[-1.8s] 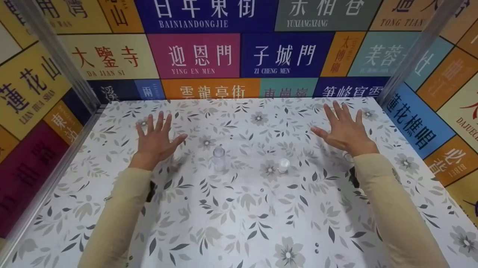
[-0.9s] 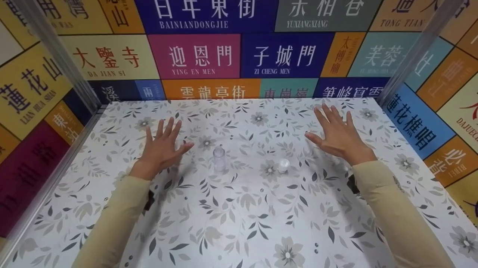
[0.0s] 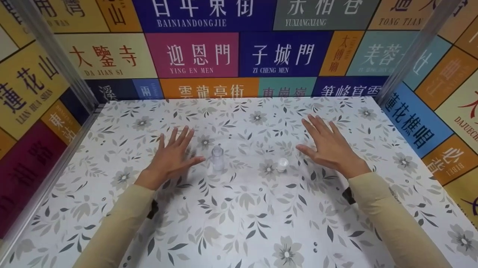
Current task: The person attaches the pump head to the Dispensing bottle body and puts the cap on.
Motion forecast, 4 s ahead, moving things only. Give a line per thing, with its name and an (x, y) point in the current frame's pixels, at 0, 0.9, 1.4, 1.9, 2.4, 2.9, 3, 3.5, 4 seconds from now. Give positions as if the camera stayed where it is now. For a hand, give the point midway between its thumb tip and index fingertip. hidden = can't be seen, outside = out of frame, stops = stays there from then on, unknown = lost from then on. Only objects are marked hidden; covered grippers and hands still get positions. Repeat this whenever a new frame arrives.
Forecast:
left hand: (204, 140) (217, 148) (221, 150) (225, 150) (225, 150) (227, 150) (227, 150) (226, 152) (227, 154)
right hand: (304, 130) (295, 146) (288, 152) (284, 155) (283, 159) stops

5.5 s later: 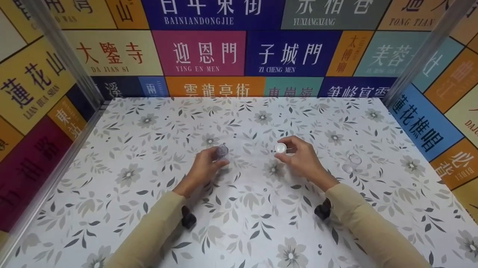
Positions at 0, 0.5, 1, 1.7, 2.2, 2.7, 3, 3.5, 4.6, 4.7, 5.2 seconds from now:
white pump head: (281, 148) (277, 146) (273, 144) (266, 141) (263, 141) (260, 140) (256, 140) (248, 141) (233, 141) (231, 141) (227, 142)
right hand: (281, 145) (279, 144) (276, 142) (267, 139) (266, 137) (260, 138) (256, 138) (248, 139) (237, 139) (235, 139) (232, 138)

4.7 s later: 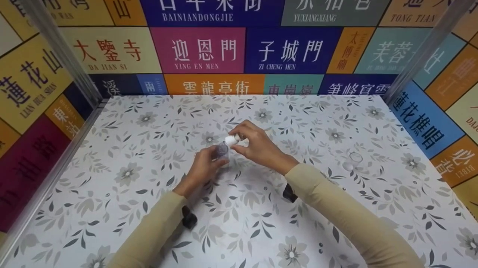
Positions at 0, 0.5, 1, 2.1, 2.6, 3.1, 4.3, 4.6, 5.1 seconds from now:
white pump head: (232, 140) (227, 141) (223, 140) stops
right hand: (235, 138) (232, 137) (226, 136) stops

